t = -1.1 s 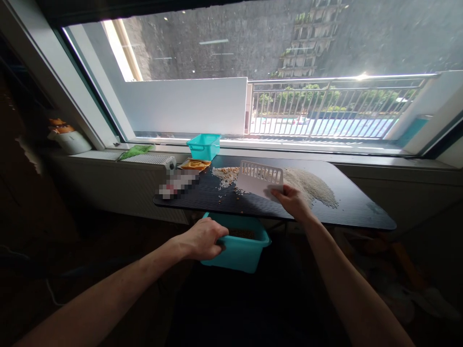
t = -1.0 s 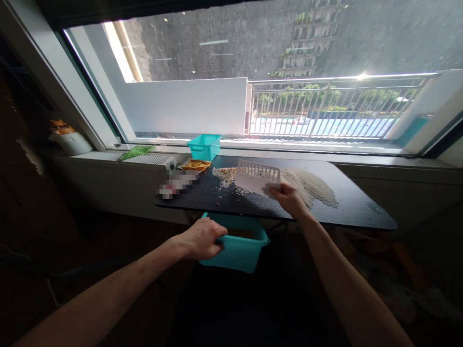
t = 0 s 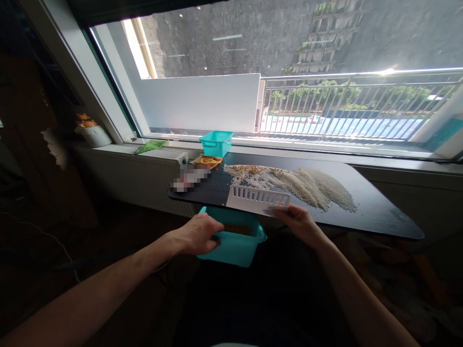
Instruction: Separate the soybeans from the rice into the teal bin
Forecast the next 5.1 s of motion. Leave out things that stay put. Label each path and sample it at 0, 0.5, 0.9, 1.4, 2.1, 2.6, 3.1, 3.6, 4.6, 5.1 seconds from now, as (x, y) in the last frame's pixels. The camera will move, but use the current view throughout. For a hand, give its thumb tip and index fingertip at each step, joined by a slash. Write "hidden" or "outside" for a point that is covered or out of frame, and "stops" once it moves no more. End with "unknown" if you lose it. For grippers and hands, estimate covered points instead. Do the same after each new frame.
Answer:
teal plastic bin with soybeans: (232, 237) (223, 233) (214, 230) (226, 236) (242, 239) (246, 241) (249, 240) (250, 238) (242, 237) (224, 230)
white slotted plastic divider: (258, 200) (239, 186) (235, 194) (259, 190) (297, 174) (266, 162) (262, 168) (263, 176) (259, 188) (255, 186)
left hand: (214, 241)/(211, 240) (207, 236)/(204, 236) (201, 234)/(198, 235) (213, 238)/(207, 238) (228, 240)/(223, 239) (230, 242)/(225, 240) (230, 244)/(225, 241) (234, 244)/(228, 240) (226, 241)/(221, 240) (212, 235)/(207, 235)
right hand: (271, 210)/(266, 206) (251, 197)/(247, 197) (247, 205)/(240, 205) (275, 205)/(264, 196) (309, 187)/(304, 184) (274, 168)/(271, 170) (270, 174)/(268, 176) (272, 182)/(269, 182) (272, 197)/(267, 197) (265, 197)/(261, 197)

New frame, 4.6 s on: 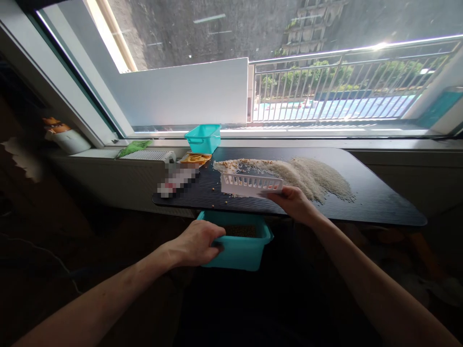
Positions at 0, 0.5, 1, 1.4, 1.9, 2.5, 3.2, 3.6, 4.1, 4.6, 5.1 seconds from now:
teal plastic bin with soybeans: (235, 241) (215, 235) (215, 235) (200, 234) (180, 229) (177, 230) (245, 245) (248, 243) (251, 244) stops
white slotted plastic divider: (251, 185) (246, 184) (244, 191) (218, 198) (201, 187) (193, 205) (273, 198) (287, 181) stops
left hand: (218, 247)/(212, 247) (202, 241)/(197, 243) (201, 240)/(196, 241) (186, 238)/(179, 240) (165, 235)/(158, 238) (164, 238)/(156, 240) (235, 250)/(226, 251) (235, 249)/(227, 251) (238, 249)/(231, 250) stops
right hand: (265, 194)/(261, 194) (258, 195)/(254, 195) (258, 201)/(253, 201) (233, 202)/(229, 207) (213, 191)/(210, 194) (212, 202)/(210, 208) (298, 209)/(287, 206) (303, 190)/(297, 189) (298, 191)/(293, 189) (299, 192)/(295, 189) (302, 195)/(299, 192)

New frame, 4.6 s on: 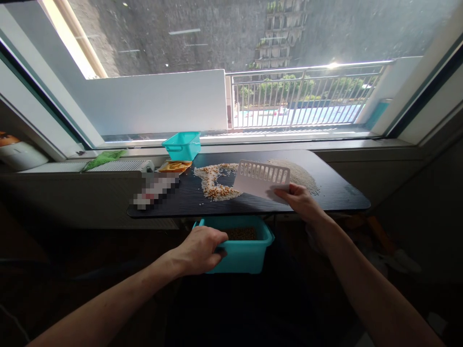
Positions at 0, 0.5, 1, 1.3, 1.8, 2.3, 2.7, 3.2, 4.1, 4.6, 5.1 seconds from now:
teal plastic bin with soybeans: (235, 245) (235, 245) (235, 244) (237, 244) (237, 245) (229, 245) (215, 245) (218, 245) (225, 244) stops
white slotted plastic divider: (262, 181) (263, 183) (270, 189) (267, 188) (264, 189) (264, 195) (236, 193) (259, 188) (253, 187) (256, 190) (257, 191)
pile of mixed soybeans and rice: (217, 184) (216, 185) (217, 185) (217, 185) (216, 185) (216, 184) (207, 181) (215, 184) stops
left hand: (222, 252)/(216, 253) (222, 251)/(216, 253) (222, 252)/(215, 253) (225, 252)/(217, 252) (223, 252)/(216, 252) (216, 252)/(209, 253) (201, 253)/(194, 255) (204, 253)/(198, 254) (211, 252)/(205, 253) stops
right hand: (273, 190)/(271, 188) (275, 192)/(273, 190) (282, 197)/(280, 194) (279, 196)/(277, 193) (277, 197)/(275, 194) (278, 204)/(275, 202) (249, 201)/(247, 200) (268, 197)/(267, 195) (263, 196)/(261, 194) (267, 198)/(267, 196) (269, 200)/(269, 196)

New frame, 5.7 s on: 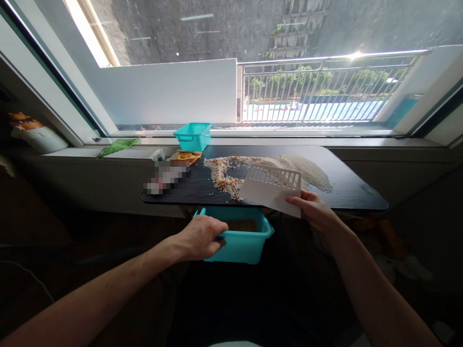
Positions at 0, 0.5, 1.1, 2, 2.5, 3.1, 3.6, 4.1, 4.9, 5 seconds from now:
white slotted plastic divider: (271, 190) (269, 189) (270, 191) (271, 193) (261, 191) (272, 192) (277, 189) (277, 182) (266, 188) (265, 189)
right hand: (282, 197)/(282, 193) (281, 198)/(280, 194) (283, 199)/(280, 196) (285, 202)/(282, 198) (276, 198)/(273, 195) (282, 201)/(280, 197) (288, 198)/(287, 195) (282, 191)/(282, 189) (276, 197)/(274, 195) (275, 196)/(273, 194)

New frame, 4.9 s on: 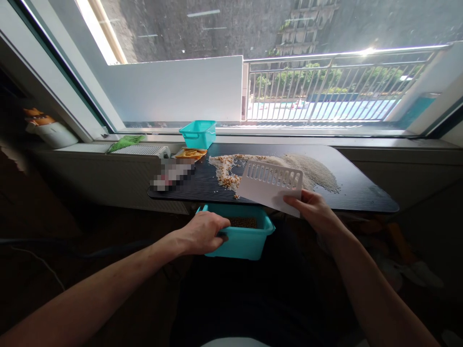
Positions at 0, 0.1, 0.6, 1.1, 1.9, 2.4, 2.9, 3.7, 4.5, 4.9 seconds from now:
white slotted plastic divider: (271, 187) (269, 187) (275, 186) (265, 191) (299, 180) (276, 180) (269, 181) (267, 184) stops
right hand: (281, 196)/(279, 194) (280, 195)/(277, 193) (286, 195)/(283, 193) (279, 199)/(275, 197) (306, 192)/(305, 188) (285, 188)/(283, 187) (280, 189)/(278, 188) (280, 194)/(276, 191) (279, 196)/(275, 193) (282, 197)/(277, 194)

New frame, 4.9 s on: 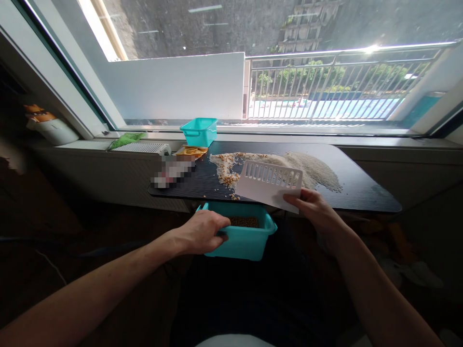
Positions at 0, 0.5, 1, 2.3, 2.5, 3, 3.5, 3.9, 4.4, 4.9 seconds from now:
teal plastic bin with soybeans: (238, 230) (238, 231) (237, 230) (211, 228) (209, 228) (232, 230) (238, 231) (240, 228) (234, 228) (229, 230)
white slotted plastic divider: (269, 186) (264, 187) (264, 187) (232, 186) (217, 202) (277, 190) (289, 182) (286, 183) (267, 189) (266, 190)
left hand: (224, 237)/(218, 237) (223, 237)/(218, 237) (221, 237)/(217, 236) (196, 236)/(190, 239) (195, 237)/(191, 240) (214, 239)/(215, 242) (218, 242)/(222, 243) (223, 237)/(224, 239) (218, 239)/(216, 241) (214, 240)/(209, 241)
right hand: (284, 196)/(279, 193) (278, 195)/(274, 193) (278, 195)/(273, 193) (243, 197)/(238, 199) (242, 211)/(229, 205) (294, 202)/(283, 192) (296, 198)/(290, 190) (296, 198)/(289, 190) (279, 200)/(273, 201) (277, 202)/(272, 199)

